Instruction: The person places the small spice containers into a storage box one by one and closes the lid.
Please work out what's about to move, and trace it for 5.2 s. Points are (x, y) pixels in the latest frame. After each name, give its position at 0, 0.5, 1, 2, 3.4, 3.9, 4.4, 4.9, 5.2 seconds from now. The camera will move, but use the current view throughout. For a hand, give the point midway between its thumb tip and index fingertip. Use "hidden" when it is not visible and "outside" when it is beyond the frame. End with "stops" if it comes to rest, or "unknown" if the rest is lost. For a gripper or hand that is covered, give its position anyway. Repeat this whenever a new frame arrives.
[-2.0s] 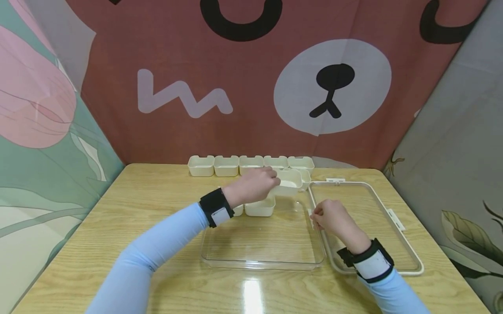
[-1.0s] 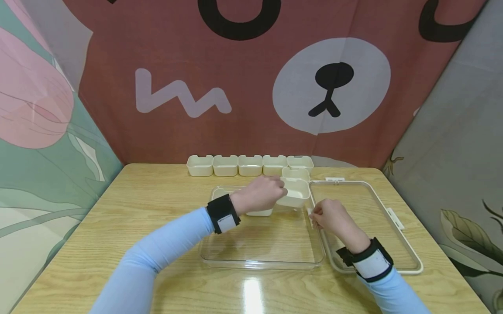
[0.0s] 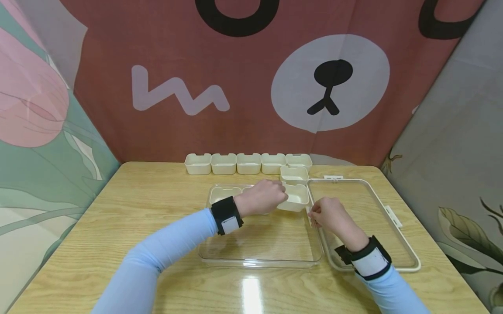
left hand: (279, 200) (278, 200) (275, 202) (275, 204) (278, 203) (278, 203) (284, 196) (285, 183) (285, 178)

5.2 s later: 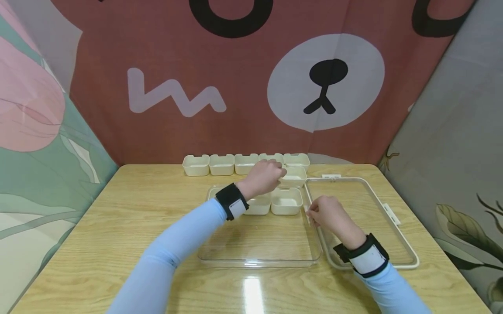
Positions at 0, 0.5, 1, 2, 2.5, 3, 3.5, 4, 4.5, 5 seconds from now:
small cream spice container: (294, 177) (294, 177) (294, 177) (294, 177) (294, 177) (294, 176) (294, 176) (293, 173) (289, 168) (282, 168)
left hand: (283, 178) (282, 172) (279, 171) (284, 177) (285, 178) (285, 179) (286, 178) (283, 175) (278, 172) (270, 171)

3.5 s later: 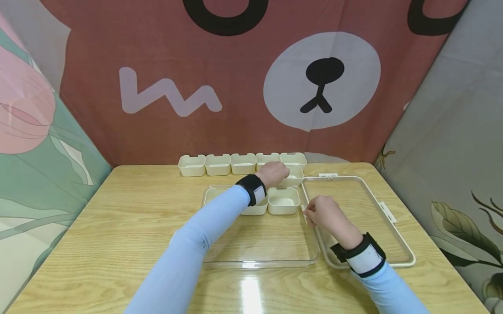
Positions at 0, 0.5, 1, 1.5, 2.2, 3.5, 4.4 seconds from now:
small cream spice container: (292, 175) (290, 172) (287, 168) (280, 168) (273, 171) (254, 183) (246, 199)
left hand: (283, 178) (280, 175) (275, 171) (268, 171) (260, 176) (239, 190) (230, 206)

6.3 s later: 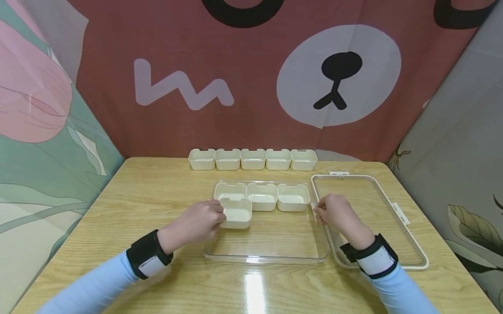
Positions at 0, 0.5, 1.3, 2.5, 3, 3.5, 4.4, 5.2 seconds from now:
left hand: (218, 223) (214, 224) (215, 225) (218, 223) (220, 224) (220, 224) (223, 226) (218, 188)

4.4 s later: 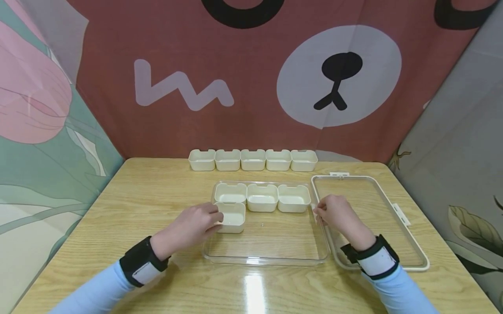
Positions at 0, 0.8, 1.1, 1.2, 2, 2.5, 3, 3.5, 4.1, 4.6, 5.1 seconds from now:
left hand: (223, 227) (218, 189) (213, 179) (212, 176) (205, 164) (203, 161) (200, 162) stops

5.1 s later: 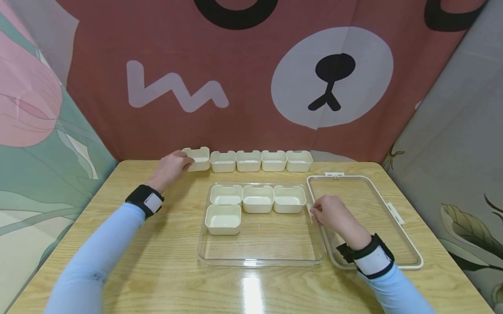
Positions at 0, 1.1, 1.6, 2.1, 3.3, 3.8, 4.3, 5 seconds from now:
small cream spice container: (197, 159) (204, 159) (210, 162) (219, 165) (237, 178) (249, 189) (258, 199) (263, 211)
left hand: (192, 164) (200, 168) (205, 171) (213, 174) (228, 190) (237, 200) (241, 207) (251, 217)

